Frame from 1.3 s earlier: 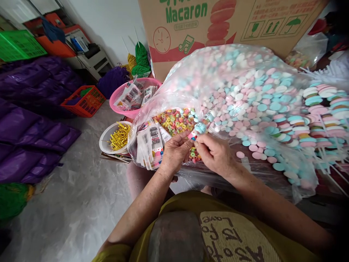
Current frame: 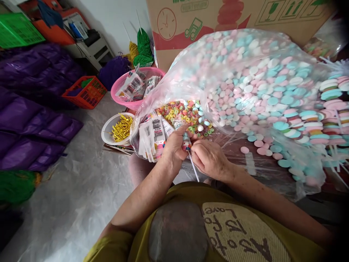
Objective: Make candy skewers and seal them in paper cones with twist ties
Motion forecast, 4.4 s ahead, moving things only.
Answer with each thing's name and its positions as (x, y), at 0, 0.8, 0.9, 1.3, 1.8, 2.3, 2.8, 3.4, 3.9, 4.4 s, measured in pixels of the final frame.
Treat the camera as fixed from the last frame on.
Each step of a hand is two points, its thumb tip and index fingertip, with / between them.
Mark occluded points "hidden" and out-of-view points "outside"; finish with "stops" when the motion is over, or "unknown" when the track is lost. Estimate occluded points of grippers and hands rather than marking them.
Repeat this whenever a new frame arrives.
candy skewer in clear wrapper: (184, 138) (180, 131) (175, 131) (178, 125) (186, 118) (180, 123) (181, 114) (187, 127) (186, 132) (196, 129)
left hand: (188, 121)/(188, 130) (184, 125)/(188, 132) (180, 122)/(184, 129) (189, 123)/(190, 124) (192, 139)/(191, 137) (191, 139)/(190, 142) (185, 134)/(186, 134) (189, 135)/(185, 136) (191, 145)/(180, 143) (186, 144)/(181, 141)
right hand: (196, 150)/(196, 157) (194, 145)/(193, 153) (195, 149)/(196, 157) (190, 139)/(192, 145) (194, 134)/(198, 135) (188, 135)/(195, 137) (187, 134)/(190, 133) (194, 133)/(199, 140) (194, 147)/(193, 152) (191, 147)/(191, 154)

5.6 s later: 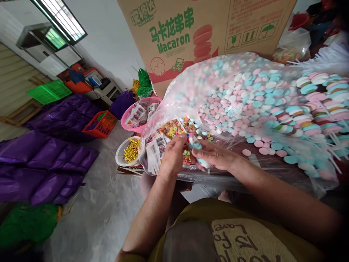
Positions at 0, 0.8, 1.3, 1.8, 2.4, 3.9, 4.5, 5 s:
candy skewer in clear wrapper: (197, 149) (185, 150) (187, 144) (185, 151) (197, 151) (184, 166) (183, 166) (186, 162)
left hand: (186, 135)/(188, 138) (184, 131)/(185, 136) (189, 154)/(194, 152) (172, 151)/(189, 146) (186, 138)/(186, 137) (189, 161)/(191, 160) (188, 164)/(192, 154) (194, 166)/(193, 153)
right hand: (193, 153)/(191, 154) (187, 138)/(184, 138) (196, 134)/(193, 139) (193, 132)/(195, 134) (188, 136)/(193, 137) (191, 153)/(192, 154) (196, 157)/(193, 161) (195, 158)/(199, 155)

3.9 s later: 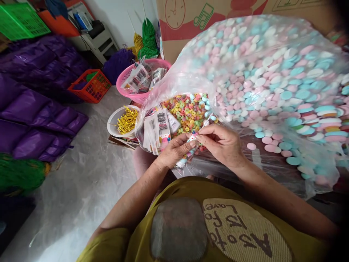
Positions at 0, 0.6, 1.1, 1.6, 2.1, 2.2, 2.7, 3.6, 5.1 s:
candy skewer in clear wrapper: (189, 149) (189, 149) (192, 144) (194, 142) (201, 152) (202, 154) (203, 162) (204, 157) (205, 141)
left hand: (197, 144)/(197, 143) (196, 147)/(201, 138) (200, 150)/(202, 136) (201, 148)/(199, 133) (213, 147)/(212, 146) (210, 144)/(212, 148) (211, 144)/(206, 155) (209, 137)/(210, 142) (203, 134)/(200, 138)
right hand: (200, 136)/(201, 137) (206, 142)/(202, 145) (205, 142)/(209, 140) (208, 139)/(208, 141) (226, 120)/(222, 109) (221, 120)/(214, 114) (205, 128)/(212, 135) (211, 141)/(212, 143) (212, 143)/(212, 141)

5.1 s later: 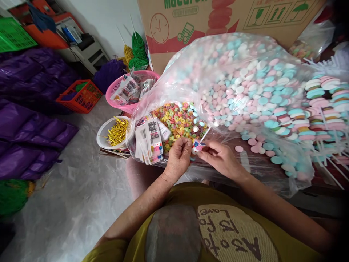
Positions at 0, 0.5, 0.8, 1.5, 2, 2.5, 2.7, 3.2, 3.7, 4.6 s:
candy skewer in clear wrapper: (194, 149) (190, 165) (180, 170) (103, 147) (95, 148) (110, 170) (141, 169) (153, 152) (143, 132) (131, 140)
stack of printed clear wrappers: (150, 140) (150, 140) (150, 140) (150, 140) (150, 140) (159, 163) (154, 157) (157, 145) (151, 137) (143, 137)
large clear plastic bag of candies: (237, 104) (237, 104) (237, 104) (201, 103) (210, 102) (215, 102) (220, 98) (227, 102) stops
crumpled white tissue: hidden hidden hidden hidden hidden hidden hidden (128, 114) (195, 147) (102, 100)
left hand: (192, 143)/(190, 146) (194, 154)/(196, 157) (184, 157)/(184, 159) (107, 140)/(106, 140) (101, 140)/(96, 141) (112, 154)/(103, 154) (148, 165)/(136, 157) (159, 155)/(142, 142) (150, 134)/(137, 126) (134, 140)/(127, 132)
right hand: (200, 151)/(201, 149) (193, 149)/(193, 154) (178, 149)/(185, 155) (141, 114)/(140, 116) (149, 121)/(147, 121) (144, 127)/(145, 125) (145, 127)/(146, 127) (132, 112)/(130, 111) (193, 141)/(189, 143) (104, 102)/(104, 102)

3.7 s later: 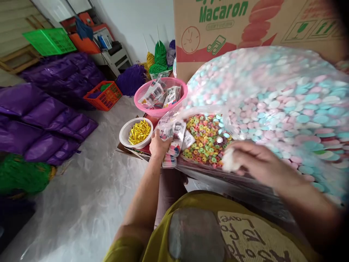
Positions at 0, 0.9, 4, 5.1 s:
candy skewer in clear wrapper: (164, 135) (155, 142) (199, 147) (199, 147)
crumpled white tissue: (230, 160) (138, 104) hidden hidden
left hand: (171, 138)/(159, 129) (158, 143)/(152, 134) (145, 171)/(149, 184) (181, 154)/(178, 151)
right hand: (227, 154)/(222, 155) (139, 106)/(140, 106) (156, 196)/(155, 188) unknown

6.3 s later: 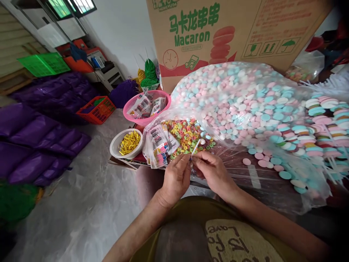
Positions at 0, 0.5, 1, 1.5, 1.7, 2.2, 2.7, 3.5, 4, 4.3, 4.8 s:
candy skewer in clear wrapper: (189, 164) (184, 169) (188, 180) (176, 198) (174, 191) (170, 178) (158, 181) (147, 178) (144, 181) (145, 182) (145, 178)
left hand: (190, 162)/(193, 156) (188, 165)/(188, 170) (196, 175)/(195, 184) (190, 186)/(190, 192) (191, 181)/(189, 185) (177, 179)/(179, 173) (147, 166)/(149, 168) (129, 167)/(132, 168) (125, 168)/(128, 170) (127, 168)/(130, 169) (126, 166)/(130, 167)
right hand: (191, 159)/(193, 165) (189, 164)/(191, 171) (200, 143)/(203, 151) (189, 180)/(185, 177) (189, 175)/(192, 179) (181, 172)/(187, 177) (159, 136)/(160, 140) (137, 141)/(135, 142) unknown

